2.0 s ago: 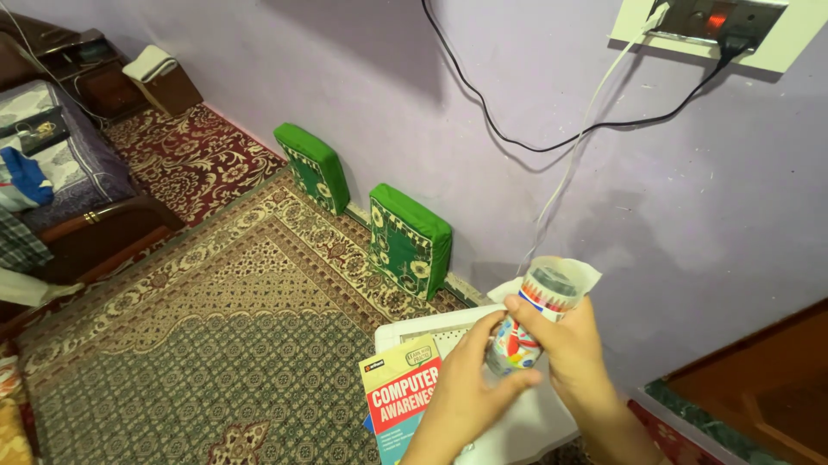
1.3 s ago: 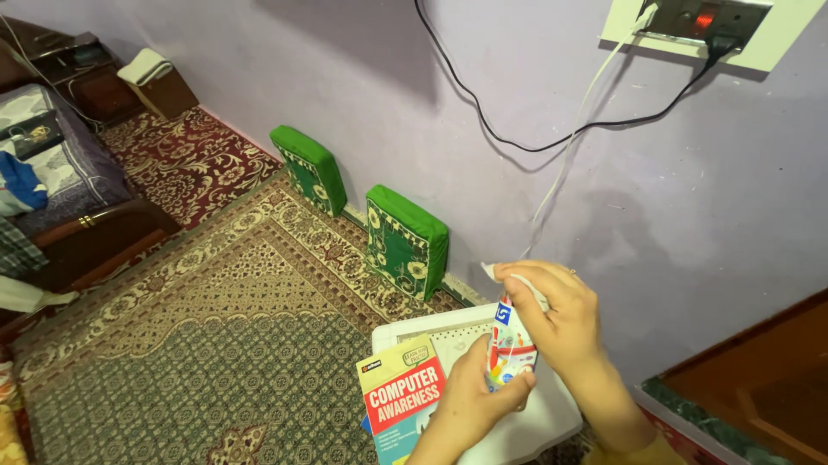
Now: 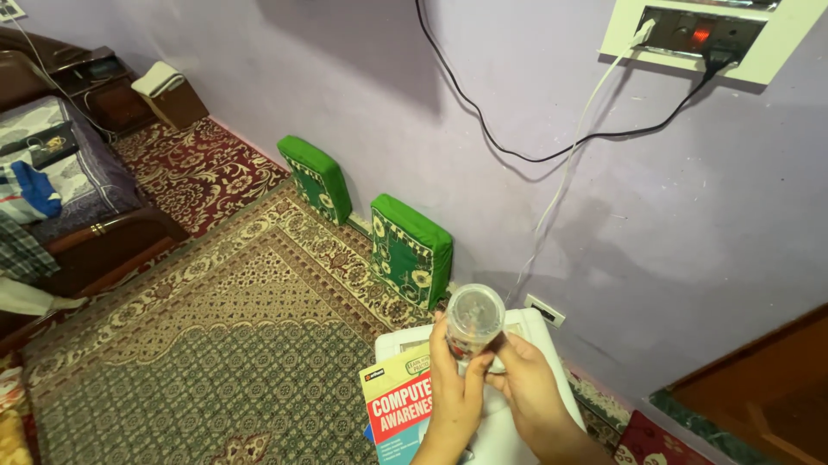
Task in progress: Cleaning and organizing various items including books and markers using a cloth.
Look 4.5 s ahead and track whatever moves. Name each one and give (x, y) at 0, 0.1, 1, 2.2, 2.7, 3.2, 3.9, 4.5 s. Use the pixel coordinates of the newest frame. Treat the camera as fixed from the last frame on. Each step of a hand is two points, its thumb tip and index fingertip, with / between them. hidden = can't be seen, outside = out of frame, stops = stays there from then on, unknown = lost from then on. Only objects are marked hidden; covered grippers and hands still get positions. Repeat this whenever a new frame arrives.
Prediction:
clear cylindrical marker container: (472, 323) (473, 324) (520, 334) (471, 313) (501, 387) outside hidden hidden
white cleaning cloth: (497, 364) (502, 360) (525, 299) (494, 406) (560, 436) outside hidden hidden
left hand: (484, 356)/(449, 316) (486, 356)/(449, 318) (515, 378)/(495, 329) (446, 333)/(485, 332) (528, 426)/(509, 366) outside unknown
right hand: (496, 334)/(474, 333) (499, 333)/(483, 322) (505, 322)/(509, 294) (506, 422)/(484, 406) (558, 415)/(539, 383) outside unknown

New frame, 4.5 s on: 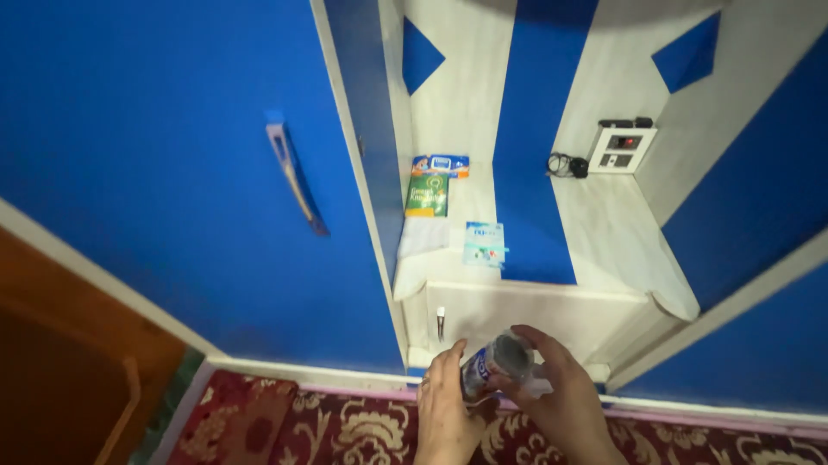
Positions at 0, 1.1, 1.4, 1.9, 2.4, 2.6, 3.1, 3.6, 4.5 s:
clear cylindrical marker container: (495, 366) (395, 195) (396, 197) (398, 212) hidden hidden hidden hidden hidden
white cleaning cloth: (534, 381) (405, 217) (411, 233) (409, 331) outside outside outside outside outside
left hand: (488, 403)/(460, 337) (438, 270)/(411, 263) (442, 277)/(418, 269) (438, 345)/(410, 338) outside outside outside outside outside
right hand: (489, 379)/(520, 322) (401, 240)/(385, 217) (406, 241)/(390, 210) (417, 341)/(389, 320) outside outside outside outside outside

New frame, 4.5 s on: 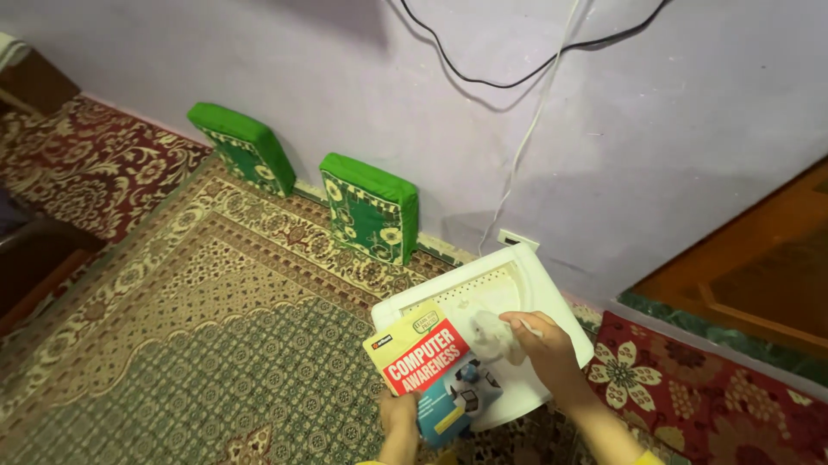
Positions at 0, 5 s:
white cleaning cloth: (492, 333) (407, 313)
right hand: (517, 322)/(506, 318) (407, 339)/(413, 281)

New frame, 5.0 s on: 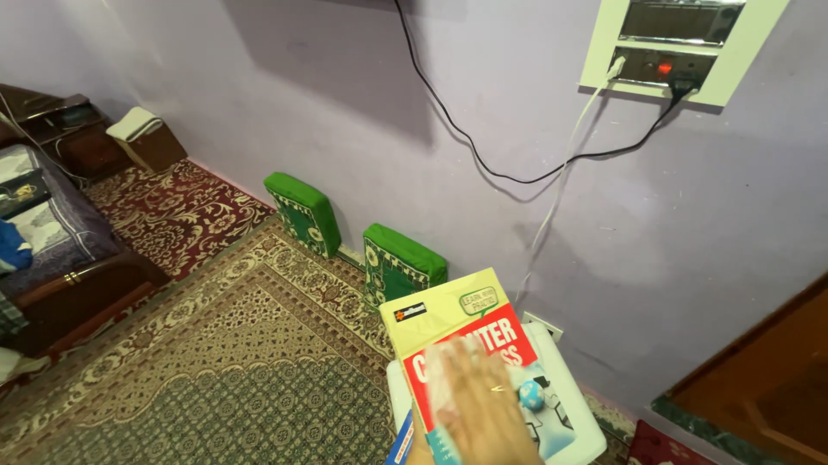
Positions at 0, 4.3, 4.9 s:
white cleaning cloth: (446, 377) (450, 348) (474, 347)
right hand: (444, 405)/(456, 347) (455, 374)/(456, 316) (476, 365)/(476, 312)

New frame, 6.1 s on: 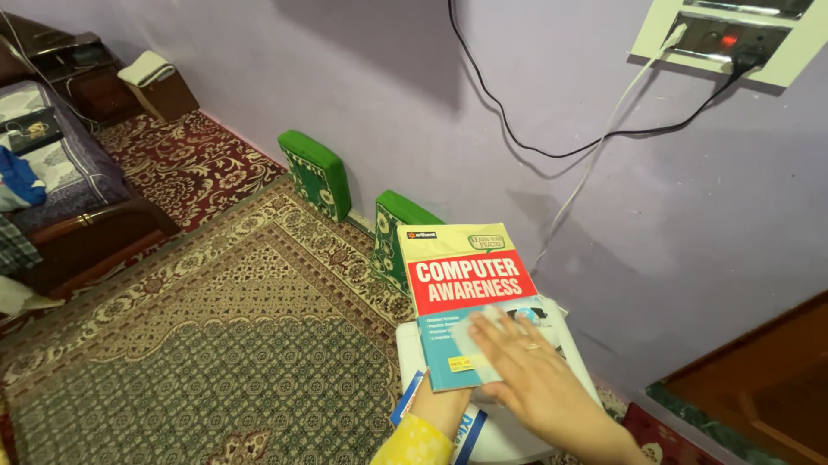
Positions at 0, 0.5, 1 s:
white cleaning cloth: (481, 342) (502, 332) (470, 351)
left hand: (444, 295)/(478, 279) (450, 328)/(470, 306) (450, 294)/(471, 281)
right hand: (483, 389)/(473, 324) (495, 384)/(488, 320) (467, 410)/(468, 329)

